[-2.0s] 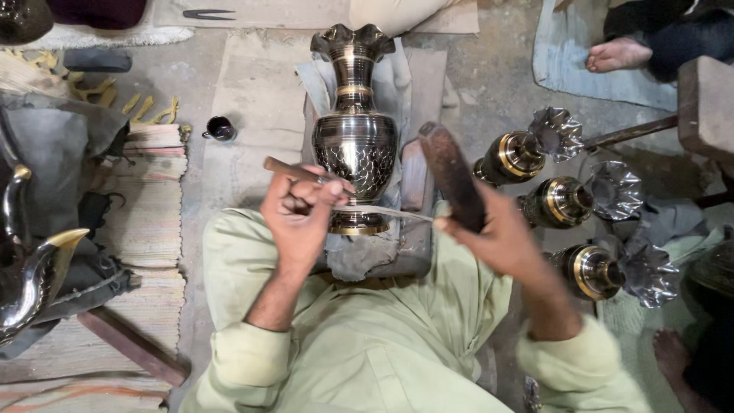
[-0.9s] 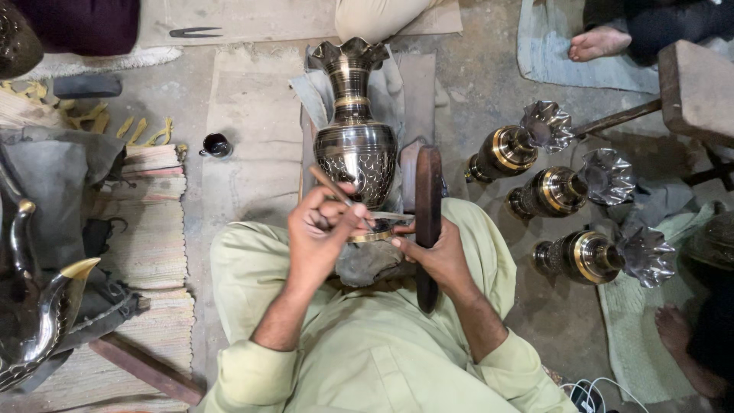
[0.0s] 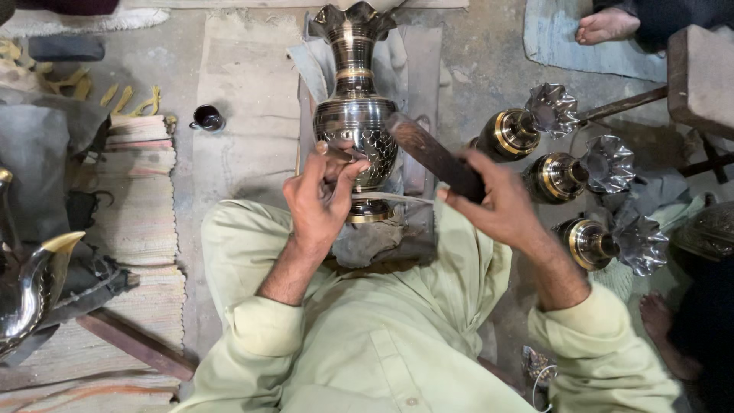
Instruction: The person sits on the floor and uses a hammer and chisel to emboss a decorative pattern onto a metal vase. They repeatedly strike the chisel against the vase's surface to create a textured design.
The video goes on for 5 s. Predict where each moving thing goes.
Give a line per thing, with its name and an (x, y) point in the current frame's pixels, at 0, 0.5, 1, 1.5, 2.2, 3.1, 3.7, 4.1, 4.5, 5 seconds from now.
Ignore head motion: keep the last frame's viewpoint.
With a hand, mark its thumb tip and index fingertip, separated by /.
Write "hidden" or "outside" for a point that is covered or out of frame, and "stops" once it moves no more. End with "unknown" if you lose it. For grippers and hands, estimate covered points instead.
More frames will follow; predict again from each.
dark wooden mallet stick: (442, 163) (474, 93) (447, 108) (453, 97) (481, 78) (463, 85) (493, 67) (504, 104) (511, 104) (521, 99)
wooden-handled chisel: (342, 154) hidden hidden hidden hidden (333, 121) (358, 115) (390, 112) (397, 116) (394, 107)
left hand: (357, 160)/(343, 156) (347, 168)/(336, 160) (343, 174)/(321, 165) (343, 172)/(324, 166) (357, 155)/(339, 159) (357, 136)/(338, 125) (365, 141)/(357, 119) (385, 140)/(383, 110) (377, 142)/(388, 113) (385, 139)/(386, 106)
right hand: (447, 199)/(454, 166) (435, 105)/(407, 80) (387, 127)/(360, 110) (424, 87)/(400, 78) (474, 99)/(438, 65) (450, 137)/(463, 91) (496, 92)/(484, 45) (508, 129)/(510, 91) (513, 126)/(517, 88) (504, 119)/(524, 94)

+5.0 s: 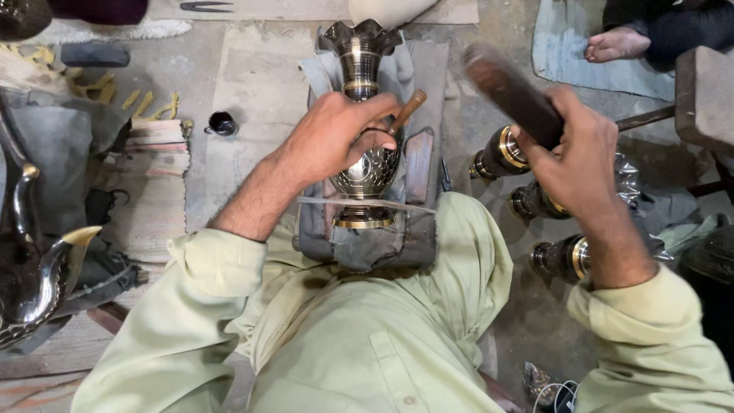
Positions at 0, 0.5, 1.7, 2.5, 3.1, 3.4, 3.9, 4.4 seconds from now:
dark wooden mallet stick: (530, 109) (528, 90) (521, 35) (515, 29) (499, 101) (506, 241) (513, 280) (515, 267)
wooden-handled chisel: (404, 115) (401, 114) (379, 114) (364, 115) (293, 128) (284, 192) (351, 228) (416, 264)
left hand: (394, 145)/(396, 114) (392, 143)/(390, 117) (374, 141)/(371, 114) (370, 138)/(362, 112) (318, 144)/(307, 128) (302, 208)/(296, 194) (365, 234)/(370, 214) (398, 248)/(394, 243)
right hand: (512, 129)/(532, 104) (531, 114)/(535, 81) (506, 72)/(518, 34) (502, 53)/(527, 29) (486, 143)/(500, 112) (493, 225)/(492, 233) (505, 252)/(507, 257) (506, 247)/(502, 255)

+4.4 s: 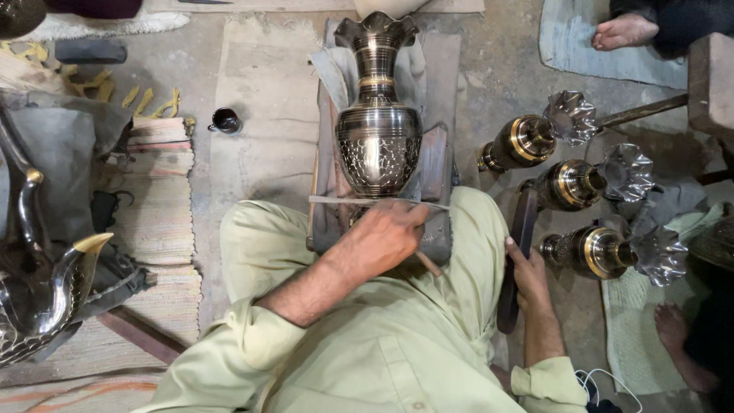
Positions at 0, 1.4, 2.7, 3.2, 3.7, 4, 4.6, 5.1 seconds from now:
dark wooden mallet stick: (517, 259) (469, 223) (472, 219) (482, 223) (482, 220) (482, 228) (456, 210) (456, 194)
wooden-handled chisel: (422, 257) (295, 200) (293, 187) stops
left hand: (404, 241)/(400, 236) (287, 199)/(285, 186) (283, 337)/(283, 328) (291, 328)/(291, 317) (276, 298)/(279, 291) (249, 262)/(244, 252) (256, 276)/(250, 267) (253, 220)/(250, 212)
right hand: (508, 240)/(504, 247) (453, 210)/(455, 219) (457, 206)/(459, 212) (466, 213)/(466, 215) (466, 213)/(466, 215) (466, 217)/(465, 219) (422, 211)/(439, 204) (433, 208)/(449, 199)

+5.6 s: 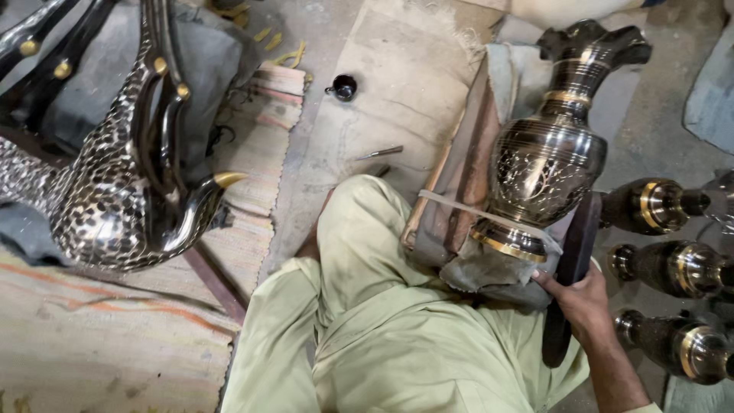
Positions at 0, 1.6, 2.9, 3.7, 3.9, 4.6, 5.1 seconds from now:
dark wooden mallet stick: (570, 279) (566, 281) (562, 281) (577, 293) (574, 288) (628, 255) (728, 229)
wooden-handled chisel: hidden (422, 186) (474, 157) (496, 168) (509, 172) (602, 192) (589, 191)
left hand: (318, 215)/(316, 208) (430, 218)/(437, 206) (508, 182)/(496, 150) (505, 175)/(501, 166) (515, 175)/(510, 166) (589, 210)/(618, 185) (572, 200)/(595, 181)
right hand: (536, 272)/(556, 251) (532, 275)/(546, 257) (544, 290)/(548, 280) (564, 276)/(560, 274) (559, 274)/(557, 275) (607, 278)/(604, 250) (723, 245)/outside

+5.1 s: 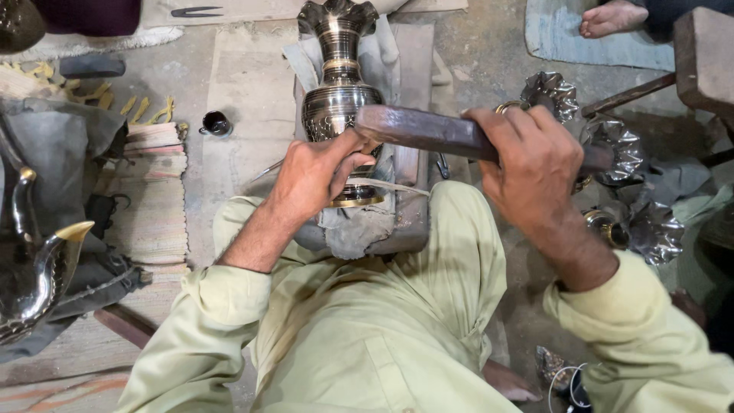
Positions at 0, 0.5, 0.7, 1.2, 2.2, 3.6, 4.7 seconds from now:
dark wooden mallet stick: (476, 138) (491, 134) (492, 130) (489, 134) (504, 127) (493, 137) (493, 133)
wooden-handled chisel: (367, 147) (368, 147) (370, 145) (368, 148) (375, 152) (372, 149) (384, 145)
left hand: (362, 159)/(363, 137) (367, 164)/(363, 142) (366, 163)/(364, 141) (364, 163)/(369, 139) (363, 166)/(373, 139) (367, 163)/(368, 139) (366, 159)/(379, 134)
right hand: (487, 152)/(479, 118) (493, 147)/(484, 111) (493, 147)/(488, 109) (497, 152)/(491, 121) (494, 141)/(509, 118) (506, 153)/(500, 126) (501, 154)/(498, 122)

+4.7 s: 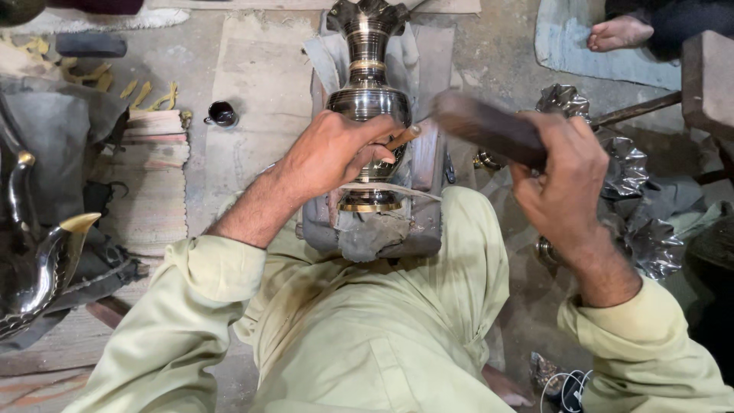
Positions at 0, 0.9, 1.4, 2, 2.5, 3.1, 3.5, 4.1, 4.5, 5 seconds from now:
dark wooden mallet stick: (510, 135) (545, 121) (508, 145) (515, 130) (518, 128) (526, 145) (521, 120) (537, 95) (537, 112) (535, 112)
right hand: (516, 157)/(518, 124) (513, 146)/(530, 126) (521, 163)/(523, 132) (520, 143)/(527, 116) (512, 147)/(525, 121) (525, 156)/(527, 125) (499, 143)/(520, 120) (513, 121)/(535, 102) (508, 127)/(531, 105) (516, 127)/(529, 111)

